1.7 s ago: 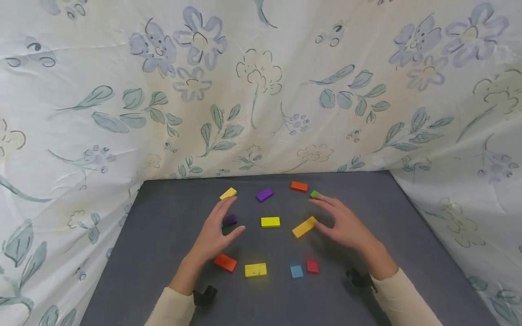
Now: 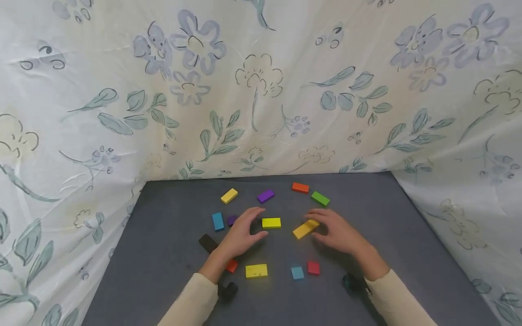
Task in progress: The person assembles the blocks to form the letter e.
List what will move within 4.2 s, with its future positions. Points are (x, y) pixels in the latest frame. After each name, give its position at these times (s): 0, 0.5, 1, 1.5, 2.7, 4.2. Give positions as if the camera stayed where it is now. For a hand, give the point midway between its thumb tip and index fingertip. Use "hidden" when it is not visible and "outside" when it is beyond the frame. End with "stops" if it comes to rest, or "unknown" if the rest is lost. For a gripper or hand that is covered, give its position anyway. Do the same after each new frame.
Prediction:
long golden-yellow block: (306, 228) (305, 229) (305, 227) (300, 221) (289, 219) (289, 220)
right hand: (311, 228) (309, 230) (308, 230) (304, 224) (293, 222) (293, 224)

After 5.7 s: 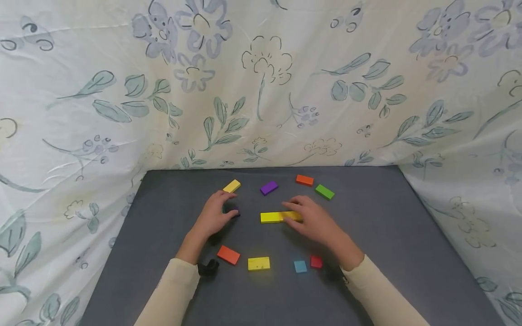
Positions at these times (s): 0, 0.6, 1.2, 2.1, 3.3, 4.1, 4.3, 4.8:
small dark purple square block: (234, 212) (234, 212) (236, 212) (240, 210) (250, 216) (256, 219) stops
left hand: (238, 204) (237, 213) (239, 214) (244, 212) (255, 218) (260, 220) stops
right hand: (285, 214) (281, 226) stops

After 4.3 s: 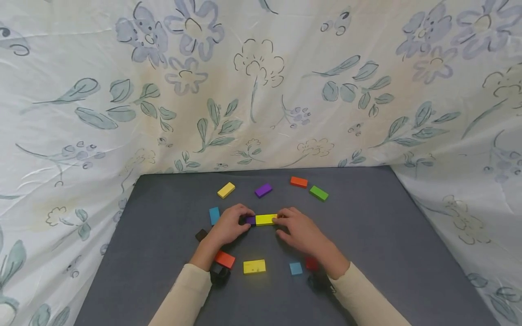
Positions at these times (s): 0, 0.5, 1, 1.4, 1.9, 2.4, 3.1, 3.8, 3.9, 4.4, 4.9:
left hand: (254, 221) (255, 222) (256, 225) (259, 225) (260, 225) (259, 224) (259, 223) (259, 219) (264, 221) (280, 222) (281, 226)
right hand: (276, 229) (276, 229) (277, 231) (277, 231) (277, 232) (277, 231) (276, 230) (276, 227) (277, 224) (303, 186) (315, 183)

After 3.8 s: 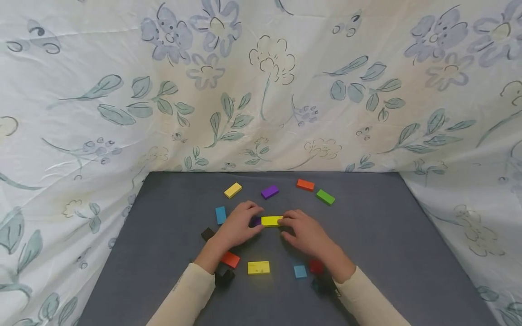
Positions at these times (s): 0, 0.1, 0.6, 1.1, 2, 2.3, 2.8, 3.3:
left hand: (266, 220) (271, 223) (287, 225) (288, 229) stops
right hand: (282, 231) (283, 227) (312, 190) (324, 188) (327, 194) (327, 194) (327, 194) (322, 193)

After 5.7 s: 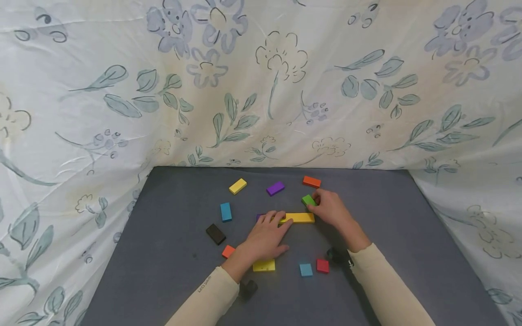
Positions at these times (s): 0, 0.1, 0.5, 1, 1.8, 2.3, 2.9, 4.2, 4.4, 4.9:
right hand: (312, 204) (312, 204) (313, 206) (313, 205) (320, 186) (322, 178) (319, 176) (314, 181) stops

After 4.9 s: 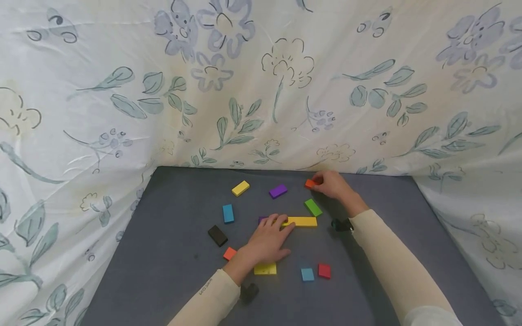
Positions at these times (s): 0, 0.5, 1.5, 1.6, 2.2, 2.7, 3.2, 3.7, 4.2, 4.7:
red-orange rectangular block: (312, 185) (308, 184) (301, 187) (300, 188) (295, 190) stops
right hand: (315, 184) (311, 185) (302, 188) (301, 189) (297, 191) (297, 193) (296, 195) (300, 196) stops

